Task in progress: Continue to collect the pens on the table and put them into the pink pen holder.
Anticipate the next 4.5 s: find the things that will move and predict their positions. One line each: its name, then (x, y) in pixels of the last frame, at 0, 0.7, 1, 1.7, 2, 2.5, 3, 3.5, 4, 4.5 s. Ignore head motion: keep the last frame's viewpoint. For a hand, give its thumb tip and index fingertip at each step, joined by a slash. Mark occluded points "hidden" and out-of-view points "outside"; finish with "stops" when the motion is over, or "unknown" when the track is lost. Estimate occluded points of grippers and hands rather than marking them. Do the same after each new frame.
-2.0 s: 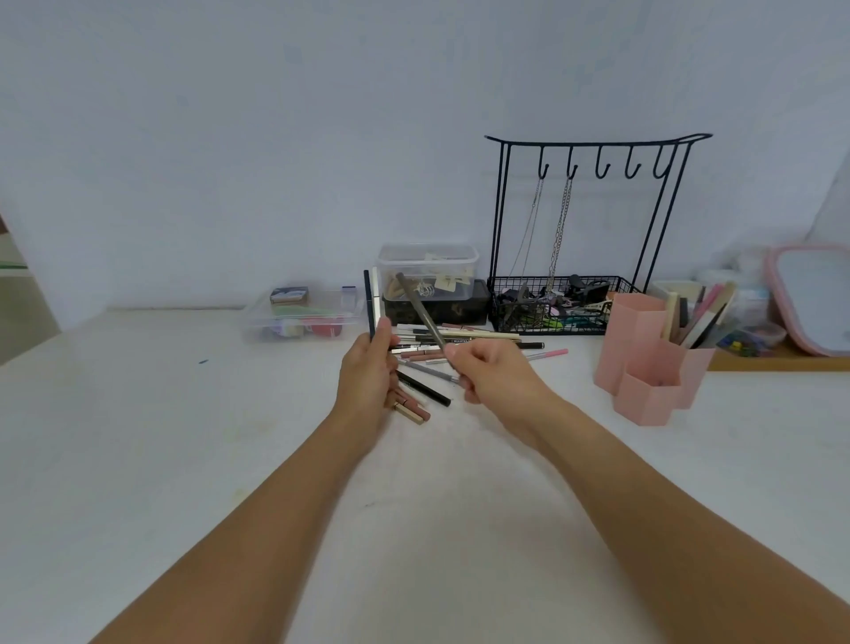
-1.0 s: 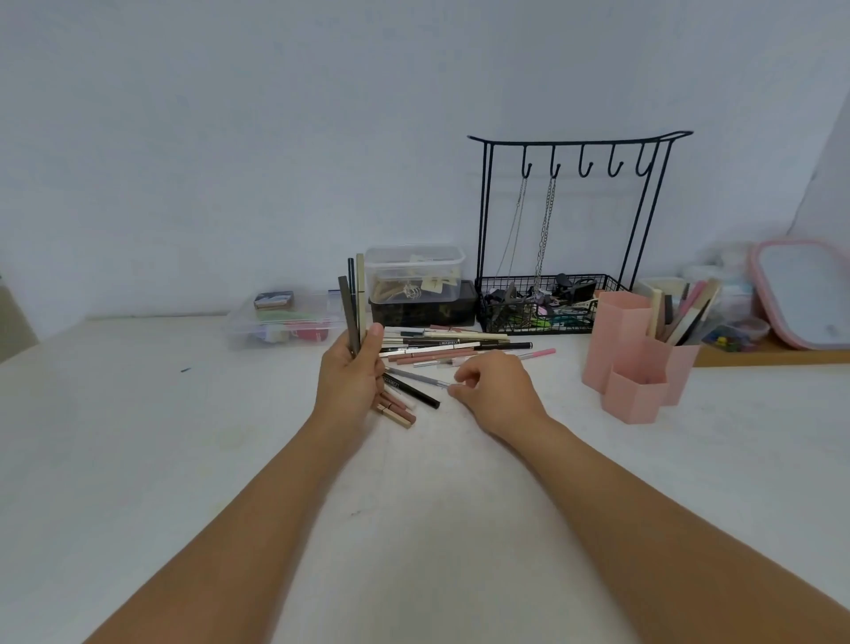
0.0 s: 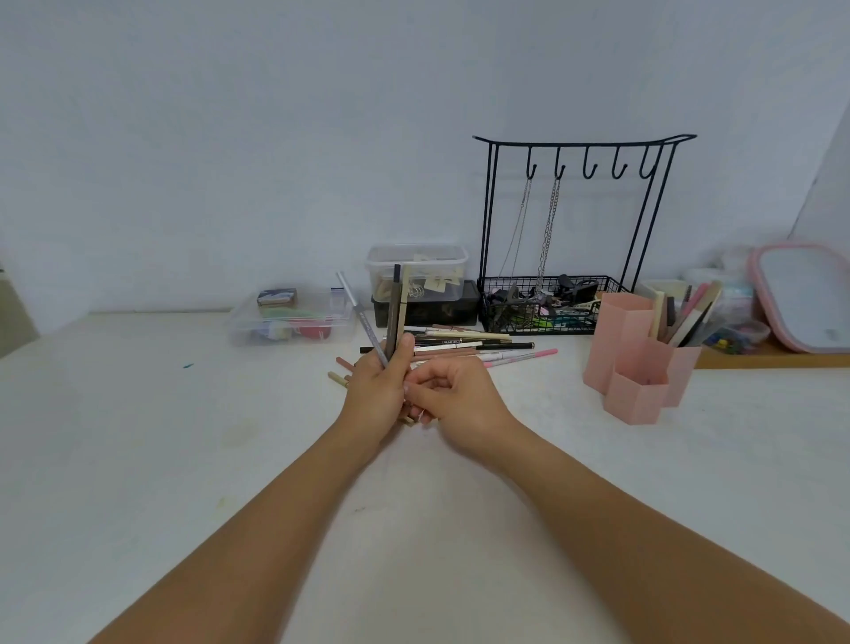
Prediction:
bunch of assorted pens: (394, 316) (387, 326) (387, 325) (426, 331) (419, 331) (350, 316) (383, 321) (395, 320) (336, 317) (354, 320)
dark gray pen: (392, 321) (380, 323) (385, 325) (419, 331) (411, 332) (393, 327) (375, 322) (364, 323) (354, 324) (345, 324)
silver-gray pen: (363, 319) (345, 322) (360, 316) hidden hidden hidden hidden hidden hidden hidden
pen with bright pink cap: (522, 357) (495, 368) (487, 361) (441, 312) (443, 322) (342, 308) (392, 303) (393, 301) (323, 303) (349, 304)
white pen with printed label: (493, 356) (493, 356) hidden hidden hidden (475, 362) (424, 322) (402, 333) (341, 326) (362, 329)
slim silver pen: hidden hidden hidden hidden hidden hidden hidden (507, 358) (456, 371) (464, 370)
left hand: (409, 331)/(410, 369) (416, 336)/(402, 363) (418, 337)/(405, 370) (443, 344)/(439, 379) (448, 354)/(429, 370) (379, 320)/(376, 360) (413, 320)/(404, 363) (432, 345)/(433, 352) (375, 331)/(367, 348) (392, 332)/(381, 358)
right hand: (403, 392)/(400, 394) (526, 364)/(525, 356) (531, 369)/(518, 374) (431, 348)/(429, 345) (438, 342)/(434, 342) (497, 366)/(497, 370) (426, 345)/(422, 340) (410, 380)/(412, 363) (482, 370)/(465, 353) (516, 375)/(505, 379)

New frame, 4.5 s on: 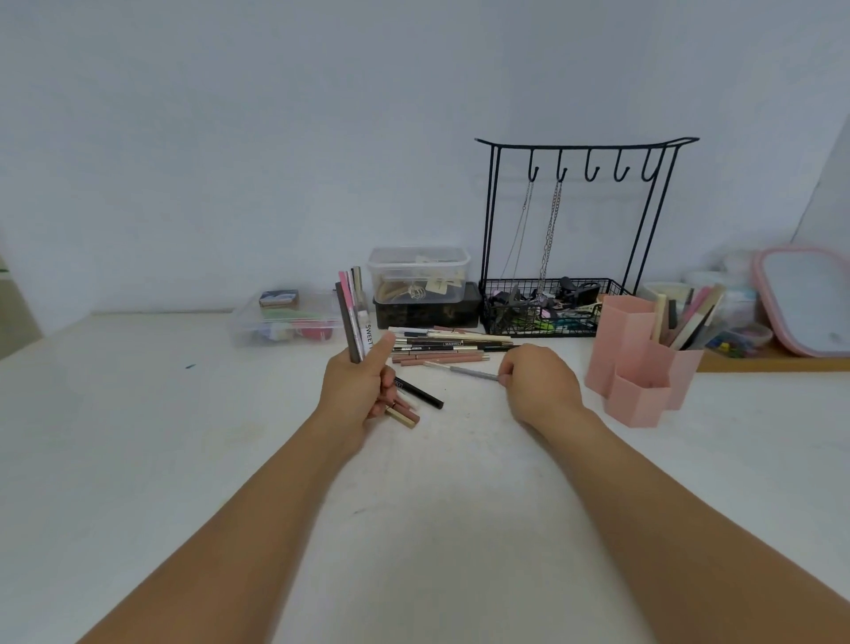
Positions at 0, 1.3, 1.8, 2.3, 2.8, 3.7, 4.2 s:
slim silver pen: (465, 372) (359, 313) (364, 312) (363, 312) hidden hidden hidden
black pen with pale gold cap: (475, 347) (475, 347) (483, 351) (462, 312) (368, 333) (365, 326) (348, 326)
slim rose-pink pen: (441, 361) (441, 361) (441, 361) (441, 361) (438, 368) (433, 379) (403, 322)
left hand: (393, 334)/(382, 359) (391, 332)/(374, 355) (393, 338)/(373, 360) (397, 323)/(384, 356) (408, 337)/(403, 367) (398, 335)/(379, 360) (388, 329)/(414, 361)
right hand: (517, 377)/(506, 381) (474, 373)/(475, 341) (523, 361)/(518, 352) (466, 330)/(462, 330) (384, 385)/(382, 378) (461, 386)/(467, 387) (419, 343)/(411, 352)

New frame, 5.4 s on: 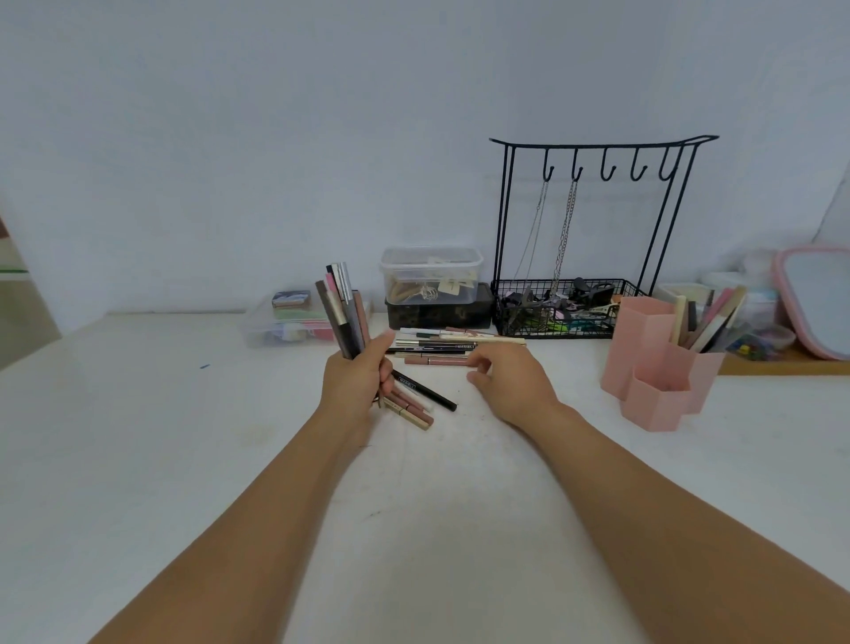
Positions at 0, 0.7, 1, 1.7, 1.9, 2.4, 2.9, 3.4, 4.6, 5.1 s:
bunch of assorted pens: (345, 321) (344, 328) (338, 332) (338, 325) (337, 324) (351, 324) (353, 322) (347, 325) (364, 322) (352, 323)
slim rose-pink pen: (361, 317) (354, 326) (347, 329) hidden hidden hidden hidden hidden hidden hidden
dusty pink pen: (437, 361) (422, 320) (386, 328) (353, 322) (353, 322) (368, 324) (370, 324) hidden hidden hidden
slim white pen: hidden hidden hidden (444, 357) (444, 360) (404, 305) (377, 316) (368, 336) hidden hidden
long black pen: hidden hidden hidden hidden hidden (487, 355) (487, 355) (451, 366) (401, 329) (369, 325)
left hand: (391, 332)/(382, 353) (389, 330)/(397, 357) (385, 328)/(406, 343) (378, 323)/(374, 344) (381, 326)/(373, 344) (399, 324)/(401, 345) (410, 342)/(389, 358) (387, 333)/(384, 346) (428, 331)/(415, 352) (395, 344)/(391, 359)
right hand: (472, 370)/(469, 362) (430, 337)/(430, 354) (404, 354)/(399, 366) (480, 362)/(478, 342) (486, 364)/(480, 371) (431, 346)/(427, 356) (394, 376)/(391, 384) (488, 373)/(480, 350) (408, 354)/(401, 353) (400, 366)/(396, 358)

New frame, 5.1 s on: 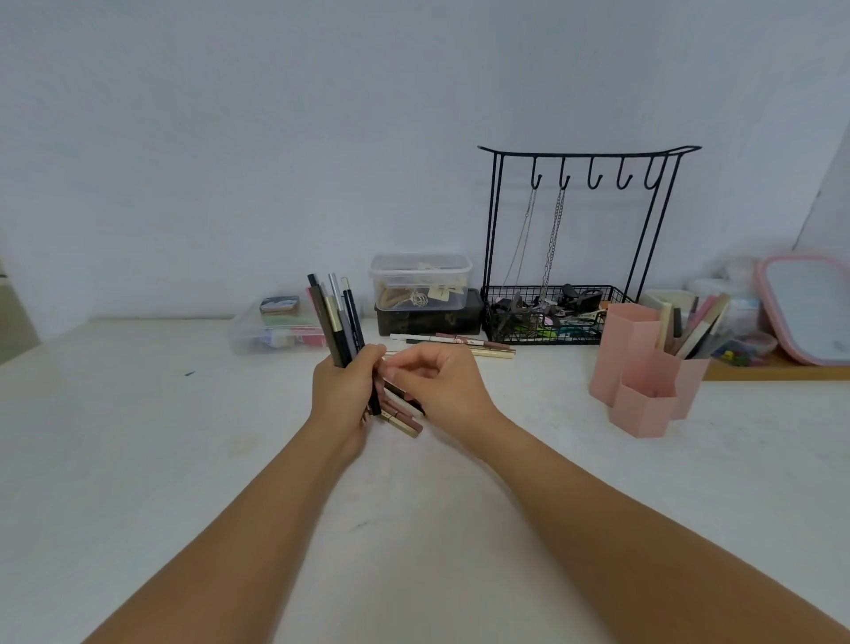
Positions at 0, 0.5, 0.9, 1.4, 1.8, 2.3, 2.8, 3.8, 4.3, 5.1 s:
bunch of assorted pens: (340, 329) (338, 333) (345, 334) (345, 337) (346, 335) (346, 332) (351, 331) (364, 335) (434, 344) (594, 370)
white pen: hidden (434, 338) (434, 338) (435, 354) (444, 345) (375, 327) (363, 326) (379, 326) (453, 331) hidden
cream pen: (493, 355) (493, 355) (493, 355) (493, 355) (493, 355) (493, 355) (493, 355) (447, 338) (459, 387) hidden
left hand: (384, 351)/(380, 365) (379, 351)/(370, 371) (385, 353)/(376, 372) (386, 353)/(378, 372) (387, 347)/(376, 370) (412, 346)/(392, 355) (399, 343)/(391, 367) (425, 343)/(405, 369) (471, 369)/(464, 388) (522, 408)/(537, 375)
right hand: (389, 373)/(385, 365) (479, 367)/(489, 335) (471, 360)/(473, 332) (471, 364)/(465, 363) (478, 351)/(474, 352) (390, 376)/(385, 384) (397, 376)/(401, 381) (454, 363)/(456, 366) (461, 416)/(461, 398) (564, 379)/(561, 383)

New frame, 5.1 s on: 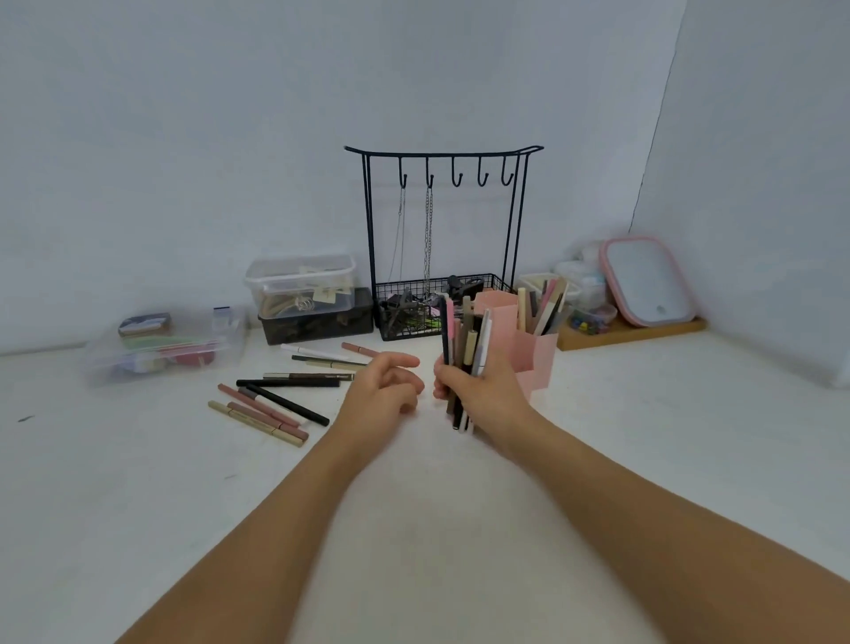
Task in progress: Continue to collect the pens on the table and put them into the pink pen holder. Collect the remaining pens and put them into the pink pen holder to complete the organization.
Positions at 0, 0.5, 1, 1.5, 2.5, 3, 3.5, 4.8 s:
bunch of assorted pens: (464, 356) (507, 197) (476, 240) (477, 260) (476, 284) stops
brownish pink pen: (363, 351) (363, 351) (363, 351) (363, 351) (363, 351) (363, 351) (363, 351) (305, 329)
left hand: (407, 400)/(418, 367) (404, 385)/(420, 369) (405, 384)/(422, 369) (405, 385)/(420, 369) (390, 372)/(400, 356) (261, 361)/(268, 364) (301, 399)/(293, 392) (293, 348)/(305, 355)
right hand: (439, 367)/(438, 372) (487, 219)/(485, 222) (472, 264)/(475, 265) (470, 293)/(484, 281) (443, 268)/(489, 223) (373, 366)/(372, 339) (366, 375)/(349, 367) (341, 346)/(334, 351)

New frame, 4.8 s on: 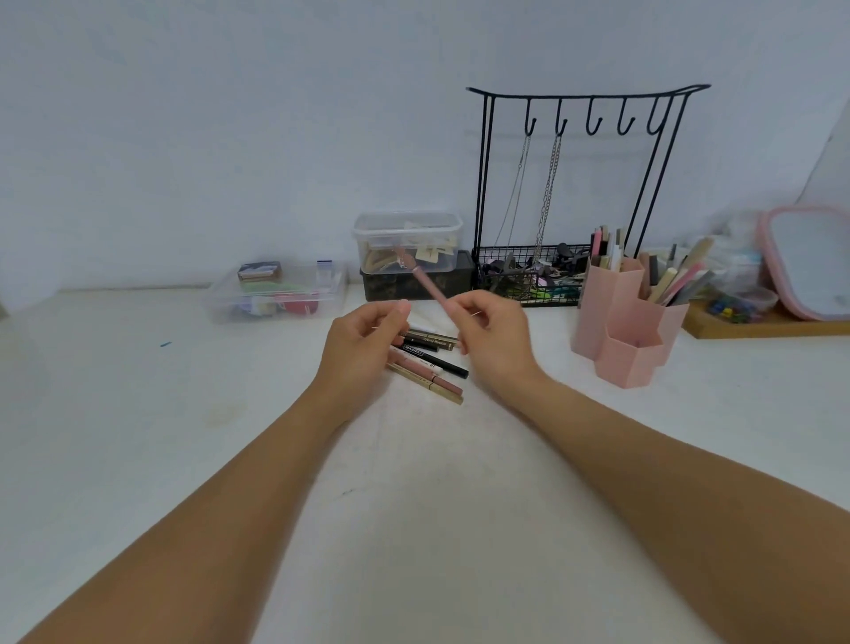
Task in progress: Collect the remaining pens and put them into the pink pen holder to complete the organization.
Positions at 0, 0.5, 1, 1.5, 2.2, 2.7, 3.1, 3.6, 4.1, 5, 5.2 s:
brownish pink pen: (425, 280) (349, 286) (355, 290) (354, 283) (343, 286) (349, 289) (355, 295) (327, 295) (331, 292) (350, 293) (335, 291)
thick black pen: (434, 360) (434, 360) (418, 351) (388, 299) (355, 310) (355, 312) (359, 312) (347, 306) (344, 302) (359, 299) (347, 302)
rose-brown pen: (430, 377) (430, 377) (430, 377) (430, 377) (430, 377) (414, 372) (376, 296) (332, 303) (334, 296) (354, 292) (342, 290)
white pen with dark cap: hidden hidden hidden hidden (408, 351) (408, 351) (408, 351) (408, 351) (408, 351) (370, 295) (352, 284)
left hand: (402, 302)/(412, 310) (368, 294)/(392, 315) (377, 311)/(375, 334) (378, 298)/(407, 299) (367, 304)/(382, 310) (372, 303)/(367, 329) (412, 297)/(399, 316) (362, 294)/(366, 327) (361, 299)/(364, 324) (394, 304)/(377, 328) (379, 294)/(375, 322)
right hand: (448, 306)/(441, 310) (440, 331)/(436, 332) (448, 370)/(453, 370) (422, 334)/(419, 339) (433, 365)/(442, 367) (439, 382)/(440, 379) (412, 346)/(410, 347) (434, 348)/(440, 349) (427, 368)/(440, 371) (408, 345)/(412, 348) (454, 341)/(456, 327)

